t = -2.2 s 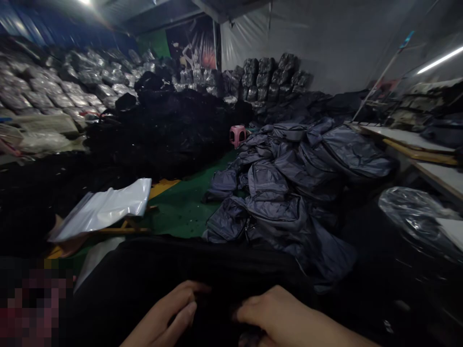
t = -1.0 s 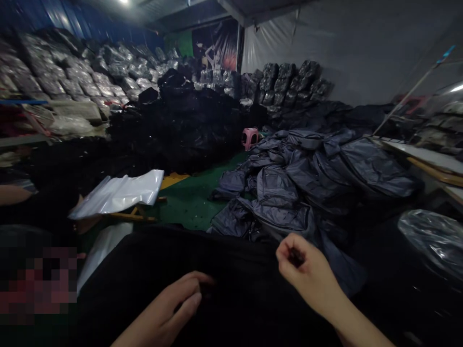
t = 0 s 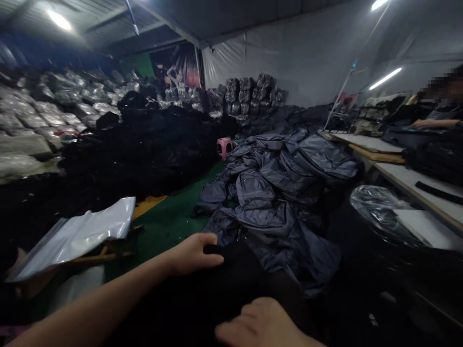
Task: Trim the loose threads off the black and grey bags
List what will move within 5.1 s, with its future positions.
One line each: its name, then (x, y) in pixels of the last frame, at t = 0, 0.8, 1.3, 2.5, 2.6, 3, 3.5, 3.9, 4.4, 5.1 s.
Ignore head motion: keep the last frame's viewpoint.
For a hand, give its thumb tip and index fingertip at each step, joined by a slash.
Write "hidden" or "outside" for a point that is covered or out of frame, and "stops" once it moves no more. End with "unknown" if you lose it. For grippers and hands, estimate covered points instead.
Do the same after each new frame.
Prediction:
black backpack: (213, 294) (220, 254) (200, 265) (194, 276) (195, 274) (221, 276) (227, 277) (219, 292) (217, 295) (229, 297)
small thread snips: hidden (273, 166) (249, 214) (245, 290) (246, 281) (259, 247) (274, 244) (265, 256) (278, 272) (274, 264)
left hand: (221, 256)/(214, 257) (163, 205)/(146, 226) (154, 222)/(153, 227) (165, 199)/(164, 205) (167, 197)/(166, 203) (197, 259)/(200, 251) (193, 286)/(188, 306) (185, 280)/(180, 299) (181, 276)/(181, 287) (194, 280)/(195, 282)

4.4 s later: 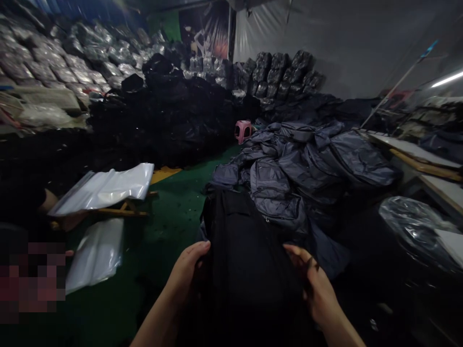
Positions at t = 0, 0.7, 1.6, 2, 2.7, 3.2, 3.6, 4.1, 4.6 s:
black backpack: (246, 270) (257, 274) (222, 267) (206, 269) (223, 281) (228, 257) (244, 255) (257, 255) (248, 252)
small thread snips: (313, 263) (310, 255) (301, 239) (256, 278) (250, 226) (262, 251) (269, 278) (279, 289) (277, 286)
left hand: (211, 244)/(209, 254) (221, 251)/(220, 252) (180, 240)/(184, 234) (165, 238)/(173, 228) (181, 249)/(181, 246) (192, 261)/(189, 252) (258, 267)/(256, 278) (263, 270)/(256, 282) (251, 279)/(243, 282)
right hand: (303, 258)/(288, 247) (291, 247)/(286, 234) (287, 236)/(281, 231) (241, 286)/(247, 277) (243, 228)/(252, 239) (248, 252)/(259, 266) (258, 277)/(269, 288) (267, 286)/(273, 301) (249, 303)/(250, 316)

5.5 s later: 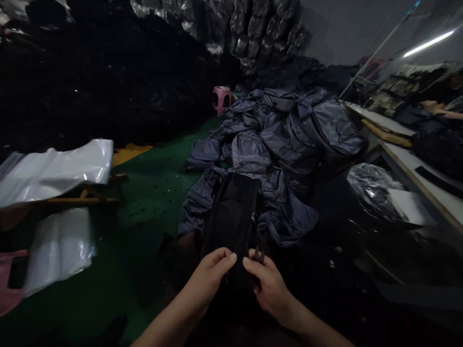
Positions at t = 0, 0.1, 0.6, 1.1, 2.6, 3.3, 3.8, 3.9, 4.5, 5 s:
black backpack: (233, 236) (233, 236) (235, 230) (239, 229) (236, 234) stops
small thread snips: (259, 256) (261, 255) (263, 255) (269, 258) (255, 263) (250, 257) (253, 276) stops
left hand: (238, 254)/(231, 267) (239, 254)/(232, 267) (244, 253)/(239, 251) (253, 258)/(244, 262) (239, 273)/(237, 274) (249, 271)/(240, 275) (244, 271)/(240, 280) (244, 271)/(240, 278) (242, 271)/(239, 274) (242, 272)/(239, 275)
right hand: (244, 259)/(246, 266) (246, 258)/(248, 266) (250, 259)/(252, 267) (255, 261)/(260, 271) (251, 265)/(250, 272) (249, 260)/(250, 270) (250, 272)/(263, 283) (250, 273)/(264, 283) (251, 277)/(262, 287) (252, 279)/(262, 288)

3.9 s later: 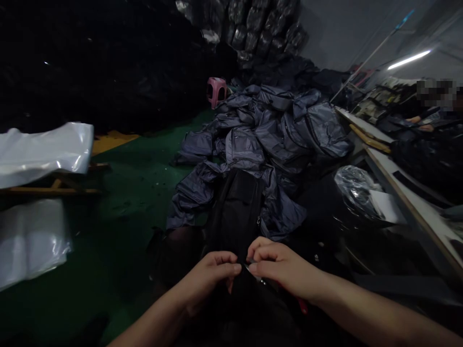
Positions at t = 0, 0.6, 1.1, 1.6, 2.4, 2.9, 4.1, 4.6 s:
small thread snips: (255, 275) (255, 277) (256, 275) (256, 274) (252, 273) (251, 265) (252, 273) (251, 276)
right hand: (251, 270)/(265, 279) (251, 274)/(263, 283) (252, 275)/(262, 284) (251, 274)/(263, 280) (252, 277)/(262, 284) (247, 266)/(261, 276) (251, 278)/(267, 284) (254, 284)/(264, 287)

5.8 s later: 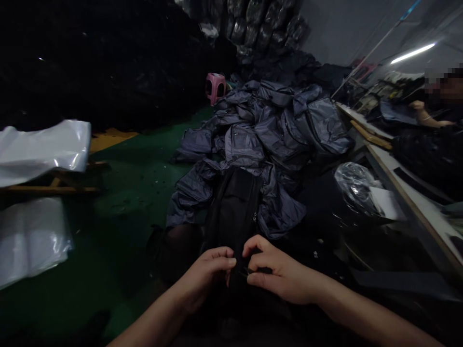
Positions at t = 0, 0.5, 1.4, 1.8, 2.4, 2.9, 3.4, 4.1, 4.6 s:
small thread snips: (250, 274) (248, 273) (247, 273) (250, 275) (254, 311) (259, 254) (261, 251) (264, 247) (248, 265)
left hand: (238, 262)/(233, 265) (239, 261)/(234, 265) (238, 261)/(233, 264) (237, 264)/(234, 265) (238, 260)/(232, 262) (236, 257)/(231, 261) (239, 261)/(234, 266) (246, 268)/(244, 267) (237, 266)/(237, 266)
right hand: (251, 283)/(258, 285) (250, 281)/(261, 284) (249, 280)/(260, 284) (250, 285)/(254, 287) (252, 308)/(254, 309) (251, 258)/(246, 259) (246, 263)/(243, 265) (261, 249)/(262, 257) (246, 267)/(254, 281)

